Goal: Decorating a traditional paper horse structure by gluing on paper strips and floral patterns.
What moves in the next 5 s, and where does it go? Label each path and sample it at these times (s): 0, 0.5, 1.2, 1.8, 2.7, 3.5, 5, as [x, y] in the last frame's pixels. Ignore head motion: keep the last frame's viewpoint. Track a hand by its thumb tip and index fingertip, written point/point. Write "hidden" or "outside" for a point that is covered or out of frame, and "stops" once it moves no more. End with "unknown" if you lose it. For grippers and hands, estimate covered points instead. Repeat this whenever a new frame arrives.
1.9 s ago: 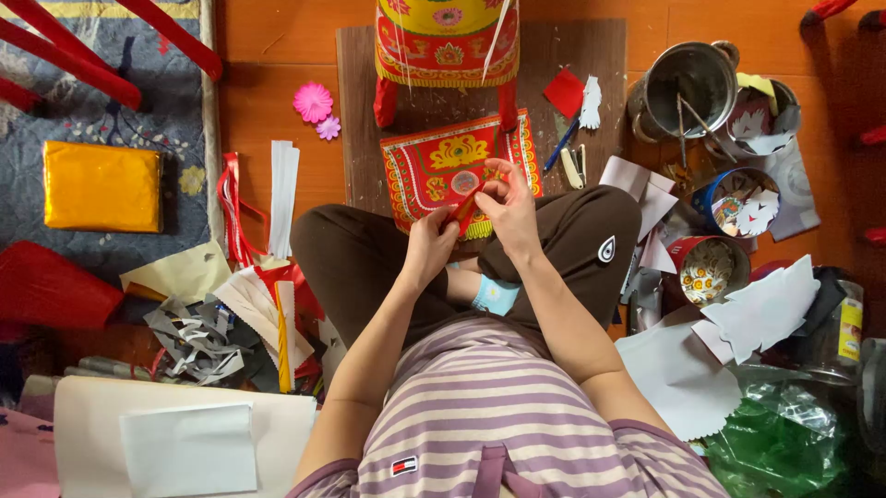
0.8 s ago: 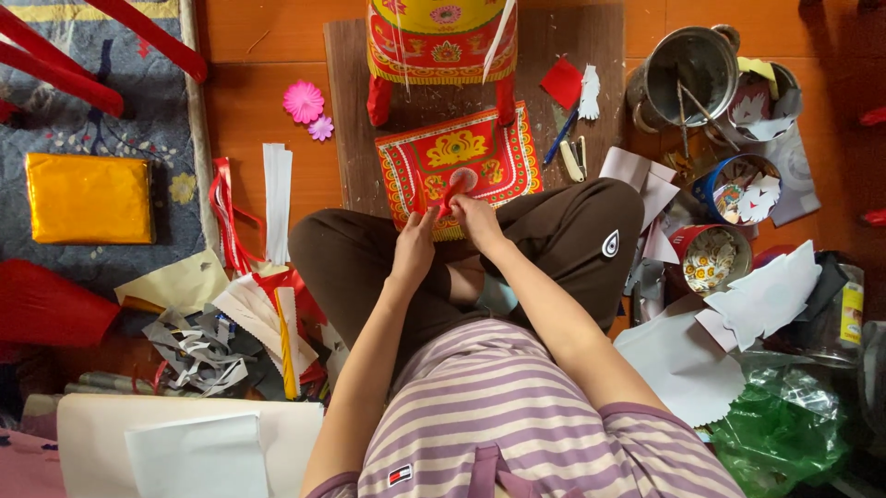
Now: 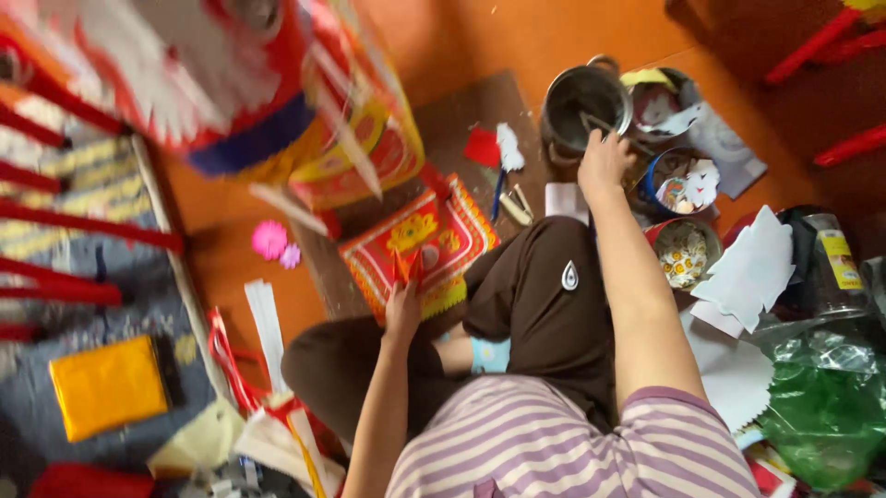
red paper horse ear: [397, 268] [398, 272] [406, 281] [404, 284] [361, 282] [290, 343] [312, 312]
red paper horse ear: [415, 268] [415, 270] [413, 274] [413, 277] [384, 276] [323, 318] [336, 296]
thin glue applicator stick: [579, 150] [587, 135] [605, 150] [572, 161] [514, 173] [409, 296] [590, 170]
left hand: [420, 294]/[415, 275] [420, 298]/[410, 286] [418, 298]/[411, 296] [421, 302]/[417, 302] [393, 287]/[394, 279] [334, 329]/[342, 322] [342, 326]/[353, 324]
right hand: [586, 162]/[597, 139] [589, 153]/[587, 145] [598, 170]/[605, 158] [580, 189]/[579, 179] [550, 221]/[545, 211] [469, 306]/[459, 303] [486, 285]/[478, 279]

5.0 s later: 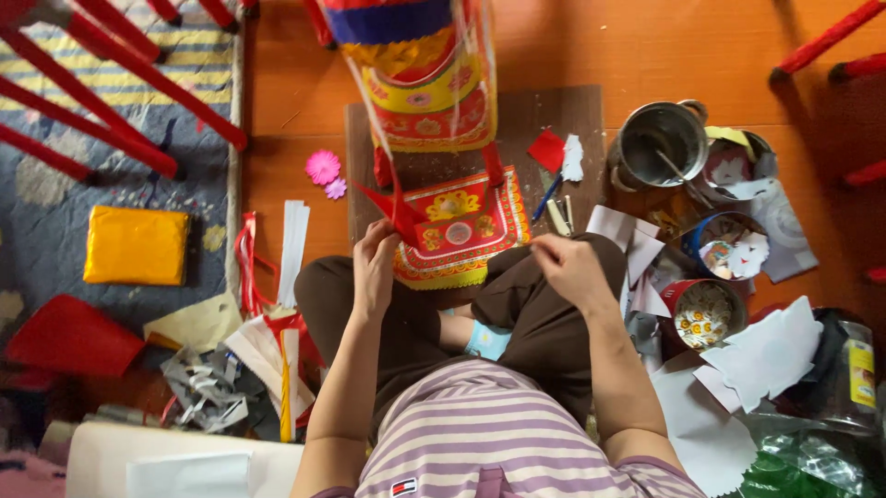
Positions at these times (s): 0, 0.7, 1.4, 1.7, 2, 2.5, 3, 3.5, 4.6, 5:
red paper horse ear: [383, 206] [446, 200] [131, 92] hidden outside outside outside stops
red paper horse ear: [401, 208] [460, 191] outside outside outside outside outside outside outside outside
left hand: [397, 235]/[405, 239] [460, 235]/[454, 244] [252, 117]/[215, 64] outside outside outside outside outside outside outside
right hand: [535, 251]/[529, 244] [472, 238]/[457, 206] outside outside outside outside outside outside outside outside

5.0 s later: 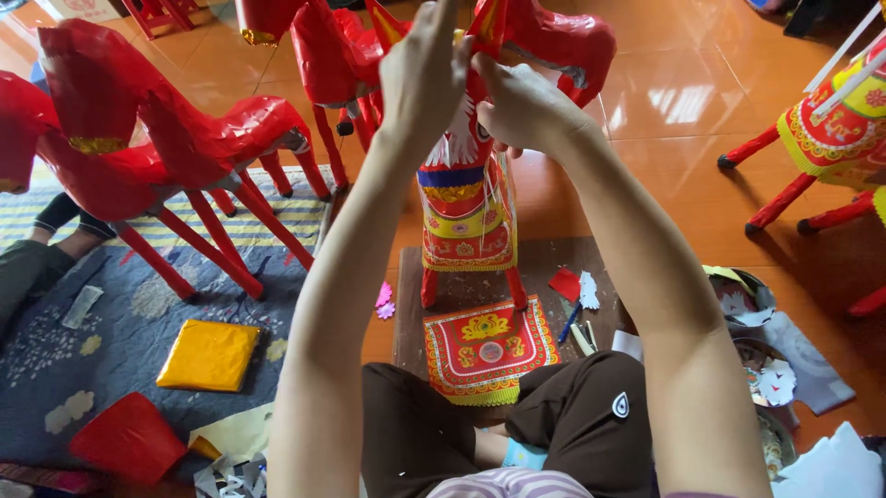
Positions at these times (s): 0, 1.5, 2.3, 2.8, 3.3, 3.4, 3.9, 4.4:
stack of large pink paper flowers: [383, 293] [383, 293] [381, 278] [470, 377] [481, 380] [479, 383] [476, 383] [510, 398]
left hand: [465, 39]/outside [381, 317]/[371, 311] [375, 283]/[373, 283] [462, 387]/[457, 384] [486, 386]/[469, 366] [480, 388]/[466, 364] [463, 385]/[466, 364] [379, 324]/[375, 315]
right hand: [493, 104]/[472, 82] [507, 423]/[509, 430] [502, 420]/[508, 419] [472, 404]/[467, 392] [478, 398]/[481, 400] [479, 396]/[478, 394] [484, 385]/[494, 380] [505, 390]/[504, 380]

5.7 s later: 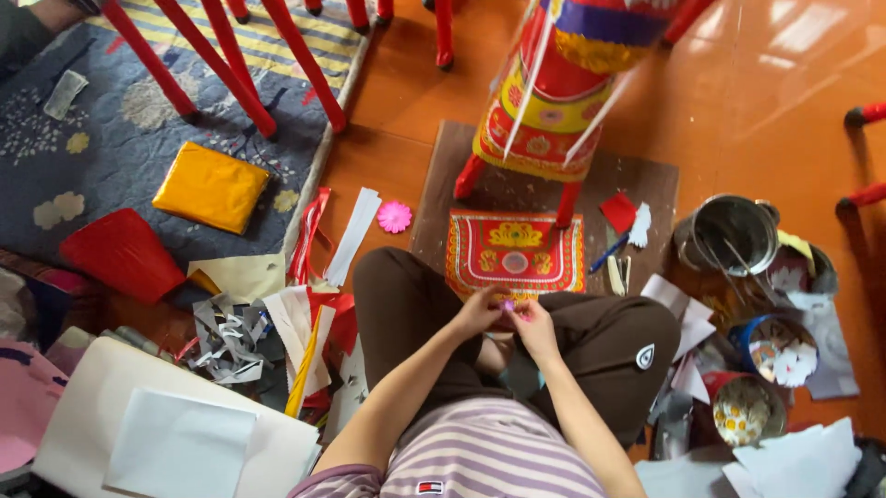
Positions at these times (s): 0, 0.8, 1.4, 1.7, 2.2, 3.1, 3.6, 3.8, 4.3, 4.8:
thin glue applicator stick: [720, 268] [720, 268] [720, 268] [720, 268] [722, 253] [682, 242] [533, 276] [523, 278] [521, 275] [627, 260]
stack of small purple paper flowers: [508, 306] [504, 299] [415, 209] stops
large pink paper flower: hidden hidden [532, 301] [527, 304] [510, 292] [503, 283] [489, 254] stops
small purple paper flower: hidden [534, 305] [544, 284] [528, 291] [590, 288] [683, 282] [576, 319] hidden hidden hidden
left hand: [500, 315]/[512, 293] [502, 300]/[506, 288] [542, 316]/[540, 299] [530, 305]/[525, 293] [510, 297]/[508, 293] [495, 292]/[500, 279] [479, 251]/[483, 251] stops
right hand: [502, 310]/[510, 309] [539, 302]/[535, 303] [547, 286]/[546, 285] [537, 294]/[537, 293] [725, 269]/[730, 269] [686, 279]/[680, 274] [579, 321]/[566, 303] [564, 319]/[550, 302] [562, 319]/[548, 301] [583, 324]/[572, 304]

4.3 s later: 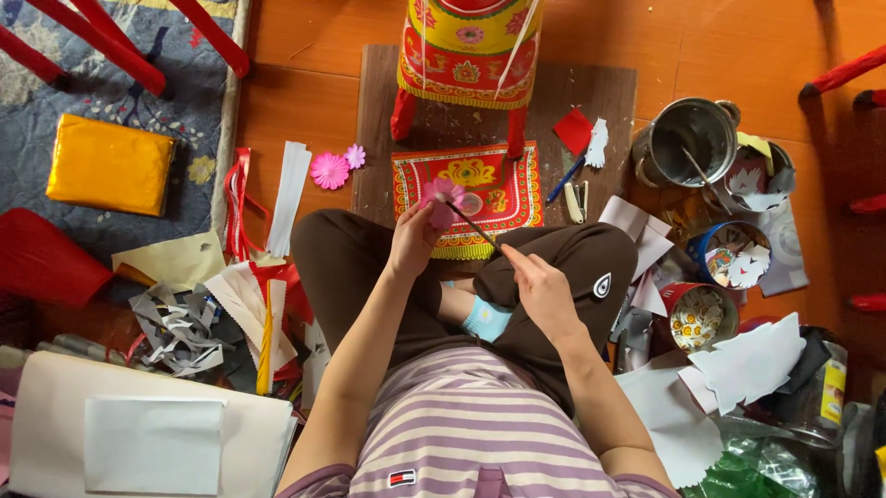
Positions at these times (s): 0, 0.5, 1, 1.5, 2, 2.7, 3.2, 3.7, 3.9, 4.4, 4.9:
thin glue applicator stick: [472, 224] [585, 190] [687, 159] [699, 187] [699, 187] [699, 187] [699, 187] [699, 187] [699, 187] [699, 187] [670, 156]
large pink paper flower: [442, 202] [440, 201] [426, 219] [457, 236] [452, 233] [466, 229] [470, 235] [473, 236] [477, 240] [483, 246] [475, 242]
small purple paper flower: hidden hidden [683, 177] [540, 198] [521, 207] [471, 218] [478, 226] [475, 228] [479, 232] [484, 243] [476, 240]
left hand: [432, 203]/[437, 202] [429, 203]/[432, 201] [414, 218]/[419, 216] [446, 234]/[452, 230] [439, 233]/[448, 229] [452, 227]/[464, 224] [477, 228]/[480, 232] [478, 242]/[472, 221] [478, 248]/[473, 220] [465, 229]/[476, 225] [470, 234]/[471, 227]
right hand: [519, 266]/[502, 249] [542, 266]/[528, 247] [684, 176]/[682, 164] [559, 212]/[549, 171] [517, 213]/[522, 196] [467, 233]/[475, 233] [467, 243]/[487, 208] [486, 225]/[488, 218] [475, 239]/[478, 231] [488, 252]/[491, 249] [653, 173]/[647, 171]

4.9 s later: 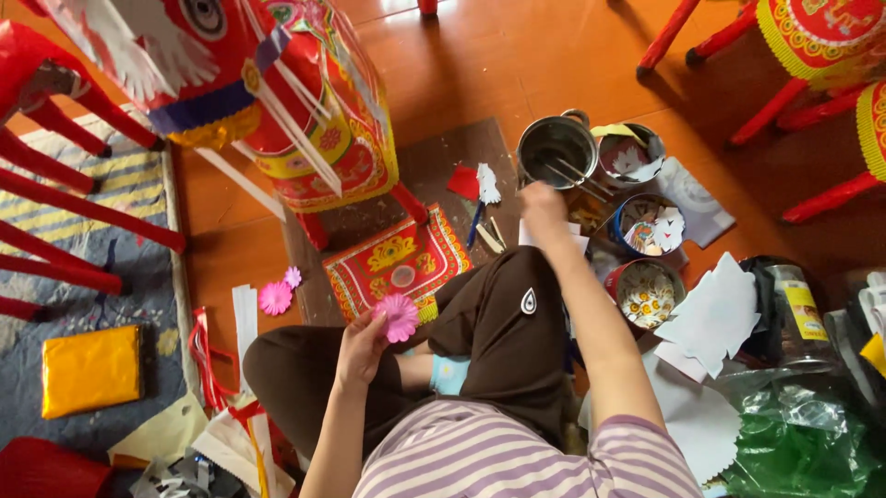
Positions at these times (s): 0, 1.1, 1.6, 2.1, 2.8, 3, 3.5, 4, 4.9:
thin glue applicator stick: [527, 180] [447, 217] [377, 309] [476, 188] [505, 233] stops
large pink paper flower: [396, 317] [377, 275] [358, 283] [367, 280] [320, 265] [277, 273] [53, 49] outside outside
small purple paper flower: [396, 314] hidden hidden hidden [318, 261] [275, 269] [44, 39] outside outside
left hand: [387, 312]/[388, 305] [360, 280]/[363, 276] [342, 289]/[347, 283] [350, 284]/[357, 278] [320, 309]/[288, 249] [295, 296]/[283, 268] [75, 114]/[50, 119] outside outside
right hand: [523, 198]/[517, 198] [491, 251]/[482, 235] [436, 317]/[418, 312] [522, 237]/[506, 217] [326, 274]/[335, 271] [282, 285]/[294, 278] [53, 15]/[107, 26] outside outside

